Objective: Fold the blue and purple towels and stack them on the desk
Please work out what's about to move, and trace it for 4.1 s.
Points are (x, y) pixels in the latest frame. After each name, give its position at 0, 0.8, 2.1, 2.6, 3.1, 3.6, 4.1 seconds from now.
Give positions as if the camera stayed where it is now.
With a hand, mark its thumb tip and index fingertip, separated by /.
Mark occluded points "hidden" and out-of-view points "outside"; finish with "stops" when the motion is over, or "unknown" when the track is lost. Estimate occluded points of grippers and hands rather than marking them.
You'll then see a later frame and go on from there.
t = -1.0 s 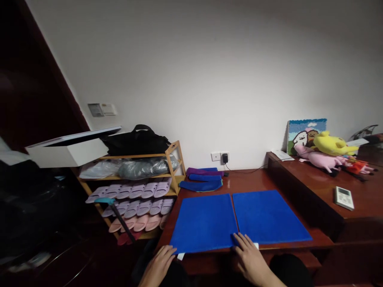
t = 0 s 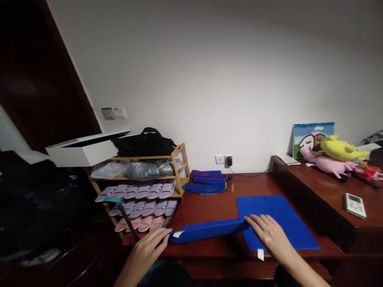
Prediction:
blue square towel with white tag: (208, 230) (271, 261) (274, 218) (274, 218) (272, 220) (272, 220) (262, 192)
left hand: (163, 239)/(172, 232) (218, 234)/(218, 237) (249, 244)/(257, 247) (252, 245)/(259, 245) (254, 252)/(257, 253) (193, 219)/(193, 212) (191, 221)/(190, 212)

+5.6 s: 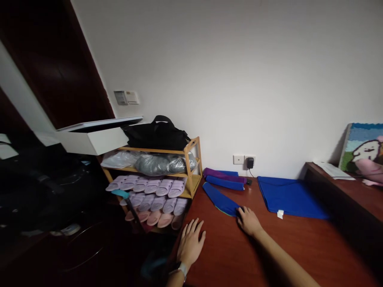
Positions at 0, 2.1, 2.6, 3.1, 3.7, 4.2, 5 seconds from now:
blue towel with green trim: (221, 201) outside outside outside (262, 212) (257, 245) (253, 245)
left hand: (202, 232)/(203, 220) (115, 254)/(110, 225) unknown
right hand: (240, 218)/(237, 210) outside unknown

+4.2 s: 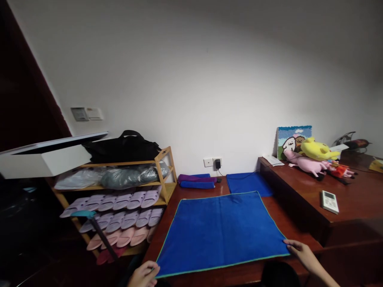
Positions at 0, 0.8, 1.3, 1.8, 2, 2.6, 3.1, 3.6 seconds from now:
left hand: (162, 265)/(156, 272) (180, 223)/(180, 217) (180, 224)/(180, 218) (176, 230)/(178, 221) (182, 225)/(182, 217) (191, 211)/(189, 204) (200, 226)/(201, 216) (183, 238)/(182, 226)
right hand: (288, 246)/(284, 243) (234, 191)/(235, 188) (227, 193)/(228, 189) (259, 222)/(259, 213) (252, 215)/(253, 207) (254, 206)/(255, 199) (241, 218)/(241, 209) (262, 231)/(262, 219)

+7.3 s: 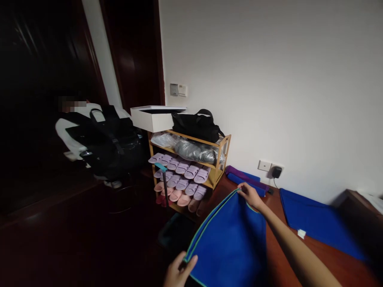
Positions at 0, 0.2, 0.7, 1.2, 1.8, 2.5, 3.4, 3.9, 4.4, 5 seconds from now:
blue towel with green trim: (230, 243) (226, 239) (276, 273) (285, 251) (294, 280) (246, 231) (251, 244) (248, 236) stops
left hand: (196, 256)/(191, 258) (193, 236)/(185, 242) (227, 206)/(211, 200) (240, 213)/(230, 210) (240, 195)/(224, 195) (235, 227)/(236, 217) (246, 246)/(242, 228) (267, 226)/(265, 216) (255, 208)/(254, 200) (268, 216)/(268, 209)
right hand: (238, 190)/(238, 188) (271, 195)/(270, 189) outside/(362, 221) outside outside (271, 248)/(274, 239) (276, 234)/(275, 223) (274, 223)/(277, 216) (270, 217)/(273, 210) (269, 214)/(272, 208)

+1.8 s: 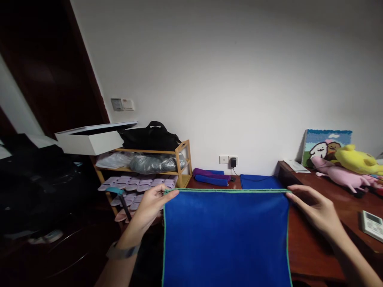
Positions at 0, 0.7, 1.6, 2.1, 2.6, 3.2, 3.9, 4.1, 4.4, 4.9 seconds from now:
blue towel with green trim: (226, 239) (215, 223) (221, 232) (217, 226) stops
left hand: (177, 192)/(167, 198) (201, 224)/(202, 215) (212, 236)/(208, 222) (228, 212)/(227, 204) (219, 201)/(218, 194) (229, 203)/(229, 197) (210, 199)/(209, 193) (227, 208)/(227, 200) (220, 216)/(216, 207) (206, 216)/(199, 208)
right hand: (290, 197)/(289, 190) (231, 228)/(236, 220) (235, 215)/(235, 207) (234, 207)/(237, 201) (231, 204)/(234, 197) (231, 202)/(234, 195) (231, 205)/(234, 198) (232, 213)/(235, 206) (232, 213)/(235, 206) (233, 225)/(236, 216)

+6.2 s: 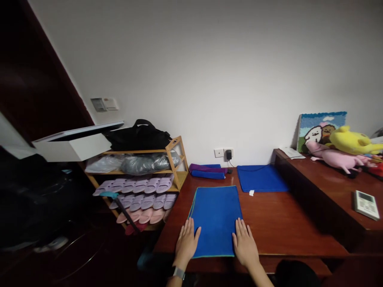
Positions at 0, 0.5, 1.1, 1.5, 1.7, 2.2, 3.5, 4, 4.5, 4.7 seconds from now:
blue square towel with white tag: (262, 179) (262, 179) (262, 179) (262, 179) (262, 179) (262, 179) (271, 220) (265, 217) stops
blue towel with green trim: (214, 219) (214, 219) (214, 219) (214, 219) (214, 219) (214, 219) (196, 224) (198, 226) (198, 212) (203, 219)
left hand: (199, 228)/(193, 218) (231, 227)/(228, 214) (204, 225)/(198, 218) (216, 210)/(213, 202) (207, 213)/(203, 204) (190, 218)/(186, 208) (227, 270)/(228, 255) unknown
right hand: (233, 233)/(236, 221) (232, 235)/(234, 223) (232, 220)/(232, 212) (227, 216)/(230, 206) (227, 216)/(230, 206) (238, 214)/(237, 206) (246, 232)/(250, 222) (223, 192)/(224, 195) (228, 182)/(231, 183) (245, 182)/(245, 180)

